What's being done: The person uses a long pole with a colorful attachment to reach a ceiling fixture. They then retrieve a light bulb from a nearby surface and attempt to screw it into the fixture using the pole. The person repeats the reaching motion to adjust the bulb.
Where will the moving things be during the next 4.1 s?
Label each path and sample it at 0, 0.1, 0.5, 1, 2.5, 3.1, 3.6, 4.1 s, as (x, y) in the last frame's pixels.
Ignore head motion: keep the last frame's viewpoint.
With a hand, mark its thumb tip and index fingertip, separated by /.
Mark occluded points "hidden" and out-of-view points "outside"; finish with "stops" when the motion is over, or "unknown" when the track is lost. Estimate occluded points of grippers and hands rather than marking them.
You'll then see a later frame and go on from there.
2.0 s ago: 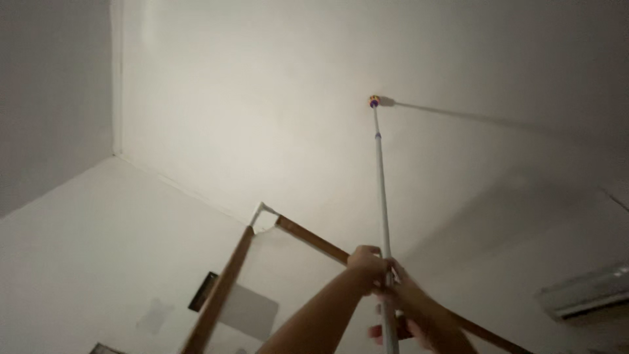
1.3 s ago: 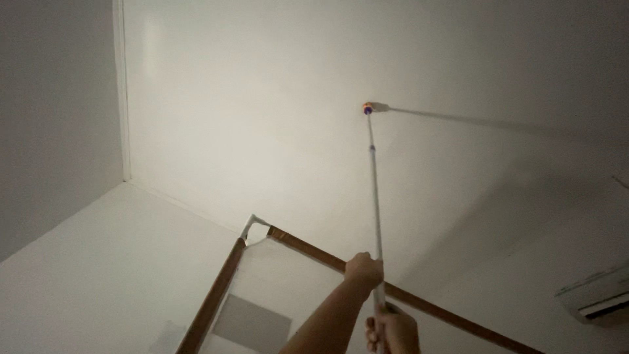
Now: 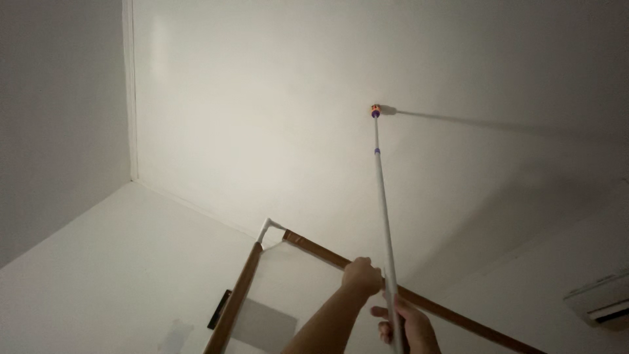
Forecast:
left hand: (379, 270)/(369, 266) (380, 272)/(371, 274) (381, 272)/(377, 265) (385, 277)/(379, 260) (375, 269)/(371, 264) (367, 257)/(362, 272) (367, 257)/(363, 274) (372, 271)/(368, 265)
right hand: (395, 295)/(385, 298) (398, 296)/(387, 298) (397, 279)/(379, 284) (392, 278)/(382, 291) (395, 284)/(384, 292) (398, 280)/(389, 288) (393, 277)/(387, 283) (394, 277)/(383, 280)

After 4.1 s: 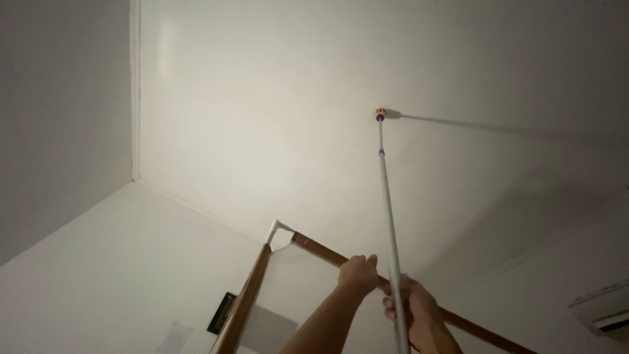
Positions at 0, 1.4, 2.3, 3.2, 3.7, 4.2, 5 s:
left hand: (378, 270)/(373, 263) (390, 272)/(380, 272) (382, 269)/(380, 255) (394, 264)/(388, 264) (387, 263)/(378, 270) (381, 273)/(376, 266) (387, 274)/(378, 261)
right hand: (401, 277)/(390, 279) (395, 266)/(384, 278) (394, 272)/(382, 278) (394, 266)/(387, 269) (389, 263)/(383, 266) (392, 270)/(386, 274) (388, 266)/(380, 270)

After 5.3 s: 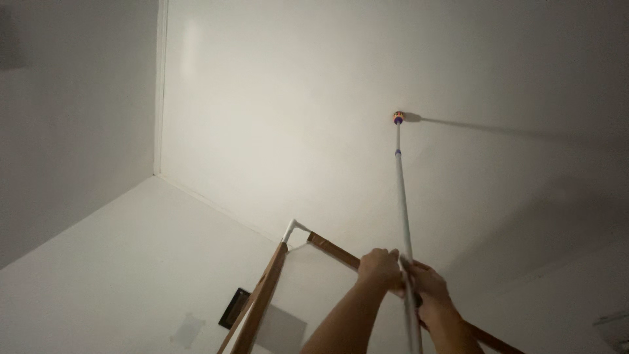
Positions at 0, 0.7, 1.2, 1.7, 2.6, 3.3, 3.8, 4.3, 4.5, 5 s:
telescopic pole with orange and yellow bulb gripper: (406, 233) (408, 235) (403, 234) (401, 238) (403, 262) (409, 301) (372, 321) outside outside outside
white light bulb: hidden hidden hidden hidden hidden hidden hidden (371, 283) (361, 310) outside
left hand: (400, 289)/(393, 262) (389, 272)/(389, 259) (393, 287)/(388, 266) (391, 282)/(387, 275) (402, 300)/(393, 294) (388, 304)/(378, 328) (379, 328)/(365, 335) (376, 308)/(339, 294) (366, 325)/(340, 315) outside
right hand: (408, 255)/(403, 269) (412, 251)/(404, 261) (411, 296)/(400, 297) (403, 316)/(395, 320) (385, 323)/(387, 330) (383, 340)/(374, 344) (354, 330)/(343, 337) (352, 353)/outside outside outside

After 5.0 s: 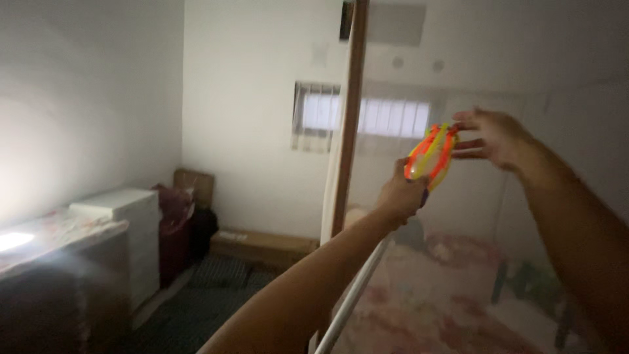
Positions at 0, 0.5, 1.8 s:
telescopic pole with orange and yellow bulb gripper: (382, 244) (394, 267) (415, 279)
white light bulb: (430, 157) (438, 193) (456, 215)
left hand: (428, 178)/(407, 160) (430, 211)/(413, 193) (450, 233)/(430, 229)
right hand: (473, 109)/(454, 121) (456, 165)/(454, 169) (469, 188)/(472, 198)

